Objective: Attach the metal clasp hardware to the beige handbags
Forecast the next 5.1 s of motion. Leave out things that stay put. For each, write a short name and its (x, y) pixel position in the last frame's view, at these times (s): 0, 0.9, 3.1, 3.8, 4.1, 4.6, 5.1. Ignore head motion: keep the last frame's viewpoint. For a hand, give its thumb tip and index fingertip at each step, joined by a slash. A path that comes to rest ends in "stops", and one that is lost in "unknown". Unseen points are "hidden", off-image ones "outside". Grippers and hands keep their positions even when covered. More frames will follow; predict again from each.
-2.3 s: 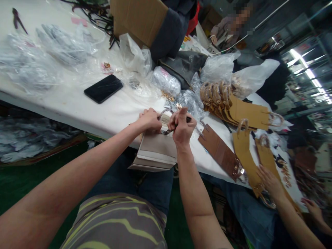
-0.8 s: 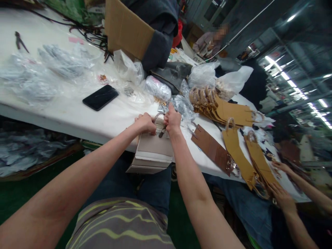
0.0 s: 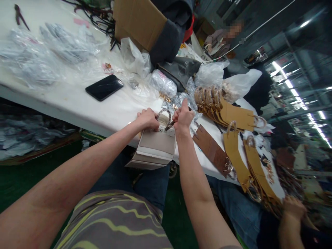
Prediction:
flat metal hand tool: (172, 124) (170, 127) (166, 128) (178, 136) (181, 140) (187, 144) (182, 140)
left hand: (157, 131)/(157, 122) (157, 132)/(157, 123) (157, 130)/(158, 123) (157, 126)/(156, 121) (160, 138)/(160, 132) (156, 136)/(157, 131) (156, 135)/(156, 131)
right hand: (184, 96)/(181, 112) (188, 102)/(182, 120) (175, 96)/(175, 110) (194, 117)/(186, 134) (197, 115)/(189, 132) (200, 122)/(187, 138) (195, 121)/(181, 137)

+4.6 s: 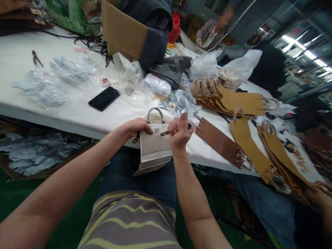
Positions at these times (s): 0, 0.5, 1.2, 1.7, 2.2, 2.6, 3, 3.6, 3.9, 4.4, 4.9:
beige handbag: (155, 147) (154, 148) (154, 148) (156, 147) (153, 147) (155, 148) (160, 147) (159, 146) (165, 146) (162, 149) (162, 156)
flat metal hand tool: (168, 132) (162, 129) (161, 130) (162, 125) (160, 132) (165, 129) (178, 126) (192, 116) (192, 128) stops
left hand: (153, 134)/(154, 130) (154, 133)/(155, 130) (156, 134)/(155, 129) (157, 132)/(157, 130) (156, 133)/(155, 129) (159, 132)/(159, 129) (159, 131)/(157, 129) (161, 130)/(158, 131) (167, 130)/(163, 133) (162, 142)/(158, 141) (156, 140)/(152, 140)
right hand: (185, 112)/(179, 131) (179, 112)/(173, 130) (168, 108)/(168, 127) (168, 91)/(169, 111) (162, 115)/(163, 132) (175, 108)/(171, 126) (199, 101)/(192, 119) (187, 114)/(188, 114) (181, 138)/(174, 133) (178, 147)/(173, 144) (180, 145)/(172, 146)

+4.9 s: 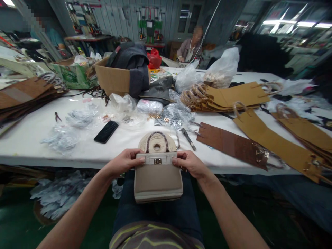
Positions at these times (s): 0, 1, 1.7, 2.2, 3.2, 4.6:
beige handbag: (158, 176) (156, 163) (156, 163) (157, 162) (157, 164) (156, 165)
left hand: (147, 162)/(148, 162) (145, 143)/(146, 140) (146, 142)/(147, 138) (145, 142)/(146, 138) (163, 150)/(169, 140) (165, 149)/(169, 140)
right hand: (172, 161)/(169, 163) (168, 142)/(166, 138) (167, 142)/(167, 139) (167, 143)/(164, 137) (174, 126)/(176, 127) (177, 122)/(177, 123)

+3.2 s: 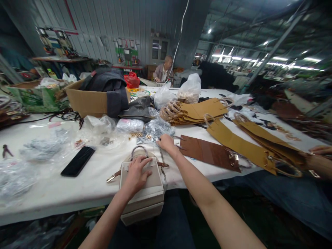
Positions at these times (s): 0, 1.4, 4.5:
left hand: (148, 171)/(153, 159) (150, 169)/(153, 159) (123, 174)/(122, 168)
right hand: (157, 142)/(159, 143) (159, 138)/(159, 139) (148, 163)/(147, 162)

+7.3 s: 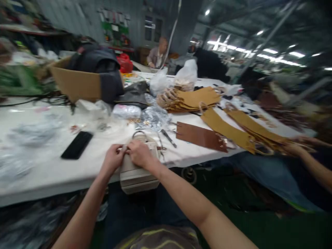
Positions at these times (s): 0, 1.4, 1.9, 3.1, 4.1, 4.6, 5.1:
beige handbag: (139, 172) (136, 172) (136, 172) (138, 168) (134, 154) (134, 154) (144, 167)
left hand: (124, 148)/(123, 149) (124, 150)/(126, 148) (124, 151)/(127, 149) (121, 149)/(121, 144) (151, 151)/(151, 140) (150, 152)/(153, 143) unknown
right hand: (127, 151)/(128, 151) (125, 149)/(123, 148) (129, 152)/(126, 150) (151, 152)/(148, 147) unknown

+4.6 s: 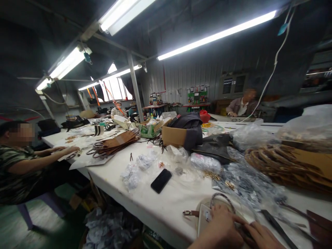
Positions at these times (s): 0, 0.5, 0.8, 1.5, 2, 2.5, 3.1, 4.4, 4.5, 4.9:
beige handbag: (213, 223) outside outside outside outside outside outside outside outside outside
flat metal hand tool: (278, 227) (278, 227) (278, 227) (278, 227) (278, 227) (278, 227) (278, 227) (270, 238) (259, 235) (246, 226)

